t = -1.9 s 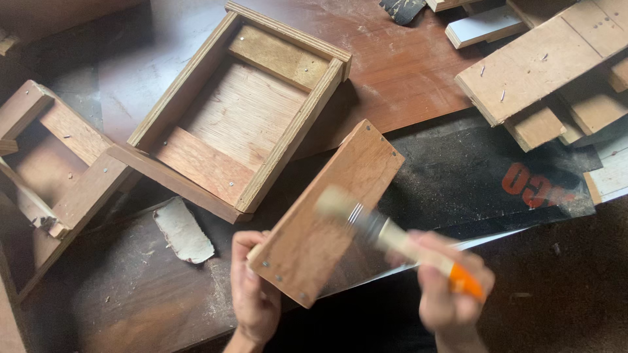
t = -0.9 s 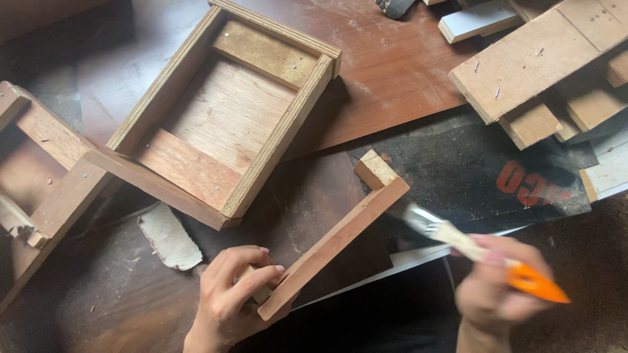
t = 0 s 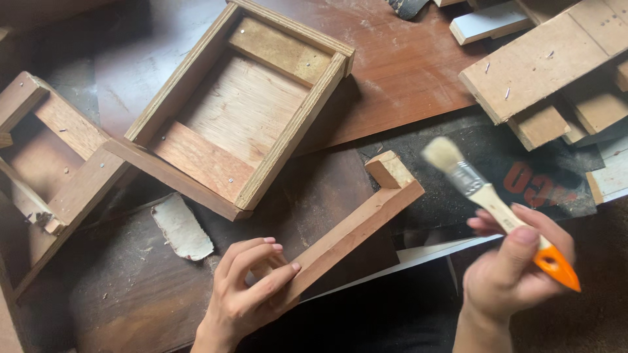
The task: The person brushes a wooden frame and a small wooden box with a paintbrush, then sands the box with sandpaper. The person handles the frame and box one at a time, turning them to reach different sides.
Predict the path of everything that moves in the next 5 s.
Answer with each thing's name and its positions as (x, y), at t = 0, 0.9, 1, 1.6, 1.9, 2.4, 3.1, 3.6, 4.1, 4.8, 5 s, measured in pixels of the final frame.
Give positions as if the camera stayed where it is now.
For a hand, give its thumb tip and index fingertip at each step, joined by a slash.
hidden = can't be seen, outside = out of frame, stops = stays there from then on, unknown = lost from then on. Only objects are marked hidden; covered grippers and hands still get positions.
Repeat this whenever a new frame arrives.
paintbrush with orange-tipped handle: (494, 206) (465, 248) (496, 260) (528, 319) (518, 260) (425, 248) (449, 203) (425, 293) (384, 265) (417, 202) (373, 232)
U-shaped wooden frame (plank with two end blocks): (345, 233) (321, 265) (340, 263) (344, 257) (349, 264) (351, 240) (381, 235) (376, 237) (335, 190) stops
left hand: (291, 277)/(295, 265) (377, 251)/(377, 242) (393, 269)/(399, 252) (383, 298)/(357, 286) (366, 318)/(371, 290) (365, 275)/(388, 248) (326, 251)/(306, 193) (330, 268)/(293, 208) (331, 257)/(266, 217) (335, 272)/(271, 228) (338, 270)/(276, 230)
right hand: (520, 229)/(510, 219) (523, 254)/(484, 257) (560, 266)/(516, 272) outside/(536, 330) (577, 294)/(531, 270) (476, 265)/(440, 248) (530, 206)/(467, 207) (460, 325)/(445, 289) (426, 297)/(395, 269) (417, 225)/(410, 207) (387, 256)/(378, 232)

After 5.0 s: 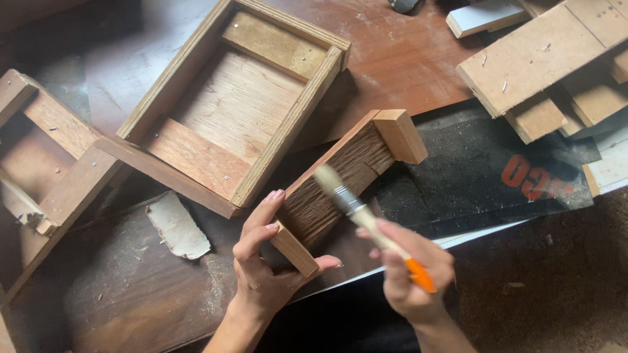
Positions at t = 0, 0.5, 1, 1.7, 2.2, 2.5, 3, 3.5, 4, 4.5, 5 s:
paintbrush with orange-tipped handle: (373, 227) (345, 263) (362, 236) (377, 240) (387, 255) (370, 278) (411, 216) (373, 273) (406, 234) (422, 225) (475, 236)
U-shaped wooden frame (plank with two end blocks): (336, 186) (340, 185) (339, 188) (340, 183) (351, 184) (351, 193) (332, 190) (336, 191) (337, 189) (355, 191) (358, 177)
left hand: (338, 265)/(274, 225) (335, 268)/(274, 226) (338, 275)/(275, 232) (316, 242)/(287, 236) (335, 265)/(298, 235) (325, 263)/(283, 199) (301, 248)/(281, 201) (303, 248)/(283, 203) (303, 248)/(283, 203) (330, 278)/(323, 241) (350, 250)/(339, 237)
right hand: (387, 251)/(378, 227) (368, 268)/(353, 251) (385, 252)/(371, 230) (411, 252)/(392, 239) (425, 273)/(402, 249) (419, 277)/(401, 268) (421, 237)/(413, 225) (398, 277)/(377, 263) (439, 243)/(417, 231) (458, 233)/(430, 222) (527, 264)/(486, 244)

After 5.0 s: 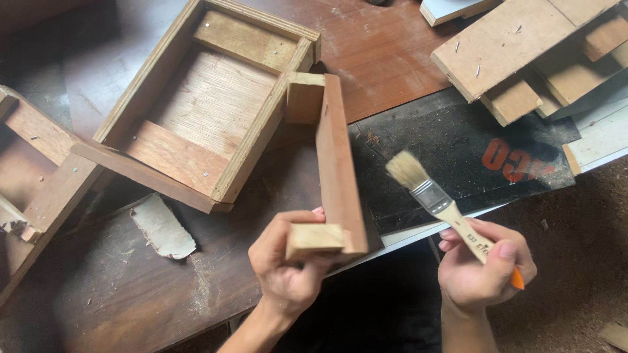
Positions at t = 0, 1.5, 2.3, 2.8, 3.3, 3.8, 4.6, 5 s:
paintbrush with orange-tipped handle: (455, 220) (438, 259) (447, 269) (450, 272) (446, 281) (442, 252) (397, 232) (407, 233)
U-shaped wooden frame (plank with two end blocks): (336, 167) (346, 156) (346, 155) (348, 157) (348, 157) (340, 164) (333, 201) (331, 214)
left hand: (331, 240)/(320, 227) (339, 237)/(323, 219) (340, 238)/(322, 220) (338, 238)/(319, 220) (338, 239)/(319, 219) (321, 247)/(305, 222) (321, 268)/(303, 277) (314, 300)/(303, 289)
right hand: (505, 243)/(467, 228) (514, 255)/(466, 255) (516, 273)/(473, 268) (531, 274)/(478, 274) (506, 256)/(465, 265) (523, 253)/(472, 249) (422, 228)/(402, 233) (454, 246)/(425, 229)

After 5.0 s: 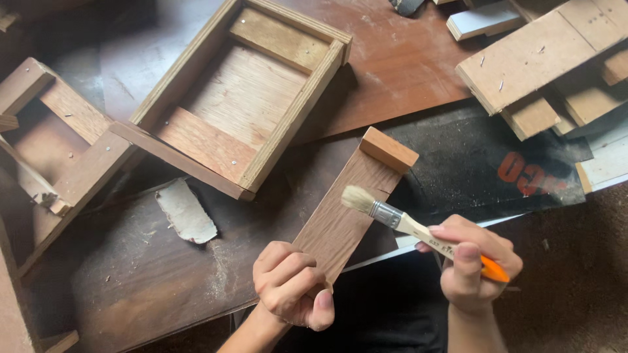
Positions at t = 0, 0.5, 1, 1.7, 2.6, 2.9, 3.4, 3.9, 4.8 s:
paintbrush with orange-tipped handle: (422, 232) (221, 304) (42, 270) (62, 291) (299, 140) (347, 113) (346, 30) (342, 74) (307, 89)
U-shaped wooden frame (plank with two end blocks): (343, 214) (237, 251) (13, 261) outside outside stops
small open plywood box: (238, 93) (238, 93) (238, 93) (238, 93) (255, 100) (256, 107) (297, 159) (289, 166) (292, 183)
left hand: (329, 290)/(318, 279) outside outside outside (246, 182)/(224, 169) (253, 192)/(242, 177) (263, 232)/(259, 225) (265, 228)/(255, 226) (204, 216)/(207, 216)
right hand: (468, 246)/(439, 230) (255, 319)/(230, 311) (84, 280)/(56, 255) (98, 304)/(45, 296) (307, 171)/(299, 143) (368, 109)/(352, 104) (353, 58)/(351, 45) (355, 64)/(343, 72) (314, 104)/(308, 100)

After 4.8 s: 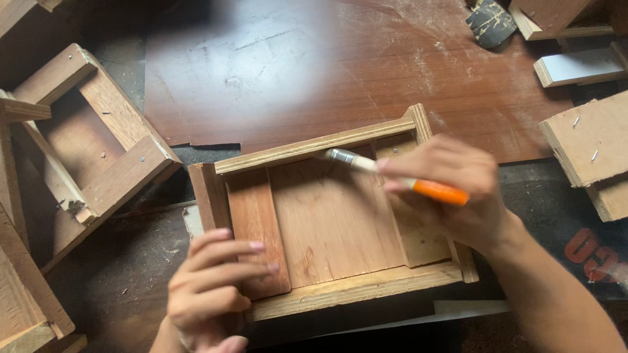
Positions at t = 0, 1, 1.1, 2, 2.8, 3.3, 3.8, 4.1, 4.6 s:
paintbrush with orange-tipped handle: (388, 174) (421, 171) (444, 174) (435, 191) (448, 183) (419, 260) (438, 192) (442, 228) (430, 227)
small open plywood box: (332, 218) (342, 210) stops
left hand: (254, 329)/(252, 303) (197, 182)/(225, 192) (196, 184)/(224, 192) (199, 184)/(226, 195) (197, 182)/(224, 195) stops
right hand: (394, 198)/(385, 186) (439, 194)/(425, 182) (462, 185)/(442, 177) (464, 174)/(440, 183) (468, 174)/(449, 179) (400, 274)/(414, 261) (449, 213)/(434, 189) (448, 213)/(441, 234) (433, 236)/(428, 230)

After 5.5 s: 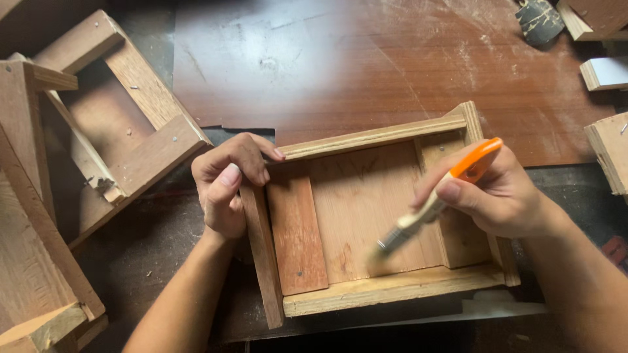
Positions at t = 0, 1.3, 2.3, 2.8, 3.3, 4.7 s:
paintbrush with orange-tipped handle: (430, 209) (448, 204) (413, 229) (498, 191) (465, 194) (500, 177)
right hand: (438, 203)/(419, 210) (448, 202)/(437, 214) (431, 239)/(400, 234) (546, 171)/(485, 188) (485, 181)/(453, 186) (486, 188)/(476, 168)

